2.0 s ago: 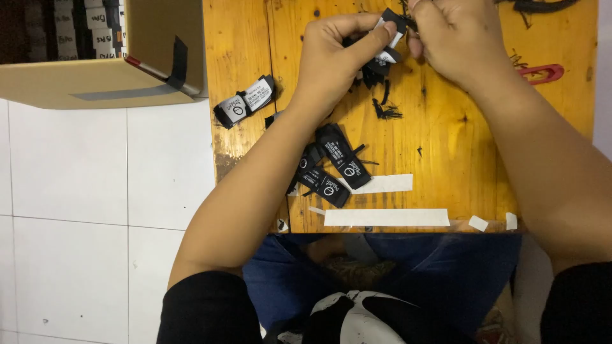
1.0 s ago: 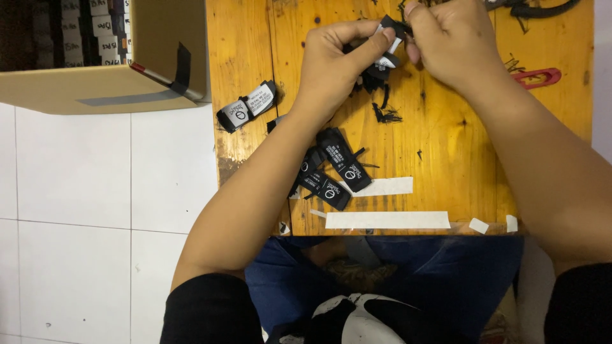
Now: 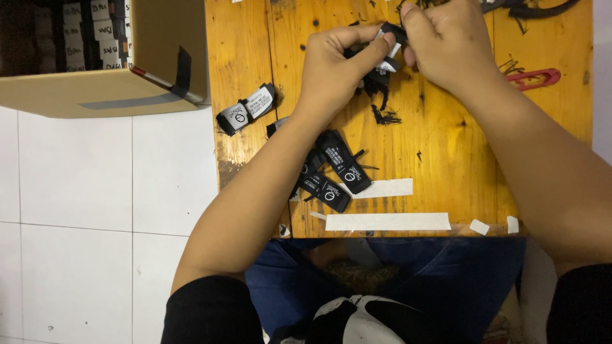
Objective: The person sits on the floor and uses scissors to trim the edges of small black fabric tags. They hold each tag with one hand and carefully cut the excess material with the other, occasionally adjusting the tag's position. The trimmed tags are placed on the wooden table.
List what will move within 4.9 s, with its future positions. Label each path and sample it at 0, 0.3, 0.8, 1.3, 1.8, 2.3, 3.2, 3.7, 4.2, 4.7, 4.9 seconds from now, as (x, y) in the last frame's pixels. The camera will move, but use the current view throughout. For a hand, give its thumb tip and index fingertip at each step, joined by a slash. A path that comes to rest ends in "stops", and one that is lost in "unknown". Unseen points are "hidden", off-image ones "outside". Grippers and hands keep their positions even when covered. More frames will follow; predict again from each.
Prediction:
small metal thread snips: hidden hidden hidden hidden hidden hidden (439, 18) (443, 11) (443, 13) outside (455, 1)
right hand: (405, 5)/(406, 62) (405, 4)/(408, 63) (405, 4)/(408, 65) (405, 4)/(406, 62) (402, 5)/(405, 64) (406, 5)/(408, 63) (392, 25)/(394, 19) (403, 9)/(402, 21) (395, 19)/(399, 22) outside outside

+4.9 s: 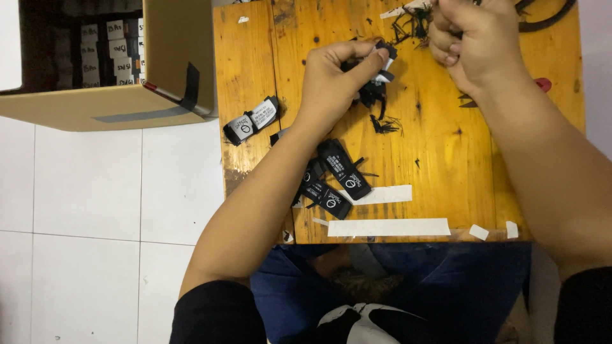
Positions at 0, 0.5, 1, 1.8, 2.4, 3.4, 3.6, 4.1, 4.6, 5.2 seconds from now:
small metal thread snips: (444, 20) (415, 47) (401, 47) (398, 48) hidden hidden hidden hidden hidden hidden
right hand: outside/(462, 18) (411, 17)/(405, 67) (405, 22)/(406, 78) (403, 23)/(410, 78) (403, 20)/(413, 79) (400, 22)/(409, 81) (400, 22)/(410, 80) (400, 24)/(405, 81) (403, 21)/(411, 80) (401, 22)/(411, 81)

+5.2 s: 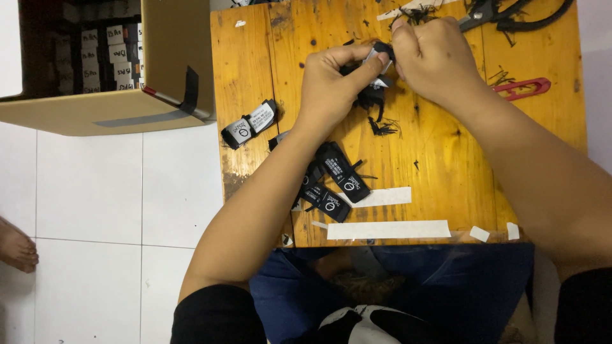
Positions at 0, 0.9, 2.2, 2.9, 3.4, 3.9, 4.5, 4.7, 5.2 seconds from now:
bundle of black and white fabric tags: (375, 77) (367, 65) (362, 57) (373, 73) (374, 75) (375, 78) (376, 76) (374, 74) (368, 64)
small metal thread snips: hidden (431, 35) (425, 43) (421, 41) (399, 47) (402, 43) (405, 39) (431, 33) (425, 55)
left hand: (384, 57)/(390, 58) (355, 34)/(378, 37) (354, 37)/(347, 11) (380, 50)/(379, 48) (381, 53)/(383, 49) (384, 56)/(385, 51) (384, 55)/(386, 50) (378, 49)/(380, 49) (362, 46)/(367, 24)
right hand: (397, 24)/(410, 82) (377, 43)/(384, 42) (375, 54)/(388, 53) (430, 10)/(411, 34) (403, 17)/(405, 59) (400, 18)/(404, 59) (415, 7)/(401, 44) outside/(410, 30) (372, 67)/(374, 63)

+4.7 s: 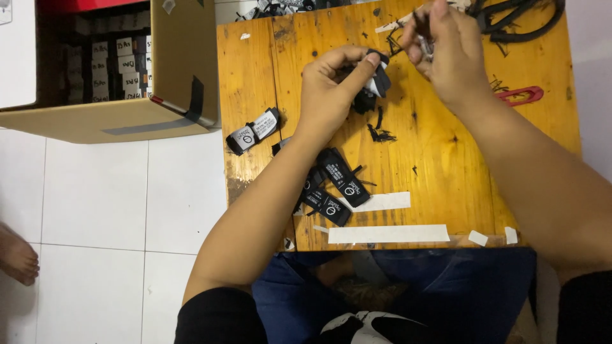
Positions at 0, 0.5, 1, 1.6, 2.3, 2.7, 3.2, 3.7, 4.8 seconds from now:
small metal thread snips: (425, 45) (420, 65) (422, 44) (424, 46) (424, 42) (423, 42) (424, 46) (417, 55) hidden
left hand: (375, 60)/(377, 60) (360, 57)/(365, 36) (370, 59)/(352, 20) (376, 59)/(373, 43) (378, 67)/(379, 61) (370, 67)/(378, 64) (376, 57)/(381, 61) stops
right hand: (438, 3)/(405, 42) (370, 77)/(371, 73) (378, 57)/(394, 61) (381, 52)/(391, 56) (379, 55)/(391, 54) (378, 55)/(390, 56) (378, 56)/(388, 61) (416, 22)/(389, 50) (395, 33)/(408, 80)

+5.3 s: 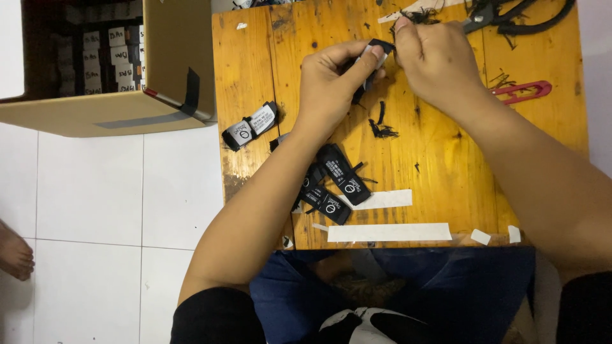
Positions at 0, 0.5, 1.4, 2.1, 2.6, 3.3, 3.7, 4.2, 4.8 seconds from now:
bundle of black and white fabric tags: (370, 71) (372, 70) (373, 72) (373, 74) (372, 72) (375, 74) (375, 75) (372, 58) (385, 67)
small metal thread snips: hidden hidden hidden hidden (405, 35) hidden hidden (432, 52) (429, 33)
left hand: (379, 53)/(385, 53) (379, 54)/(385, 52) (381, 54)/(386, 51) (380, 57)/(386, 52) (381, 54)/(387, 55) (383, 56)/(390, 56) (383, 55)/(390, 57) (364, 48)/(371, 21) (375, 56)/outside
right hand: (399, 22)/(422, 70) (401, 20)/(423, 67) (399, 24)/(424, 70) (397, 24)/(423, 72) (418, 10)/(412, 64) (398, 24)/(422, 72) (404, 15)/(421, 68) (381, 49)/(380, 46) (380, 47)/(395, 45)

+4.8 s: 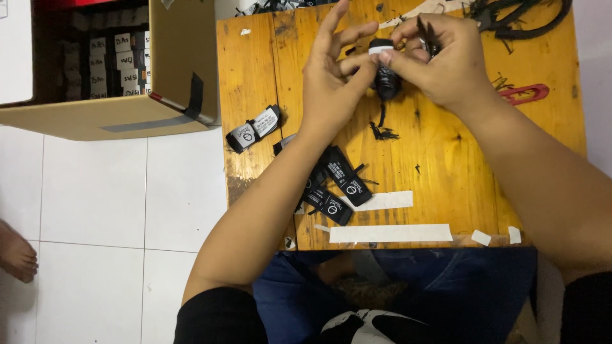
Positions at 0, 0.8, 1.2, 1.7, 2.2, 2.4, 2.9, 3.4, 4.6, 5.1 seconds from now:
bundle of black and white fabric tags: (384, 71) (378, 70) (379, 73) (378, 72) (373, 71) (374, 73) (375, 74) (364, 64) stops
small metal thread snips: (427, 38) (436, 30) (434, 29) (435, 24) (433, 26) (430, 26) (421, 35) (412, 64) (380, 55) (379, 53)
left hand: (375, 60)/(342, 3) (380, 57)/(391, 57) (381, 61)/(390, 57) (383, 57)/(390, 57) (374, 52)/(380, 55) (377, 55)/(383, 54) (379, 54)/(386, 56) (364, 46)/(374, 45) (371, 55)/(373, 44) (371, 52)/(374, 38)
right hand: (380, 51)/(395, 50) (390, 39)/(392, 43) (393, 35)/(387, 38) (400, 27)/(389, 38) (395, 36)/(395, 47) (399, 43)/(399, 50) (381, 51)/(386, 45) (419, 26)/(398, 72) (384, 34)/(392, 77) (383, 36)/(394, 80)

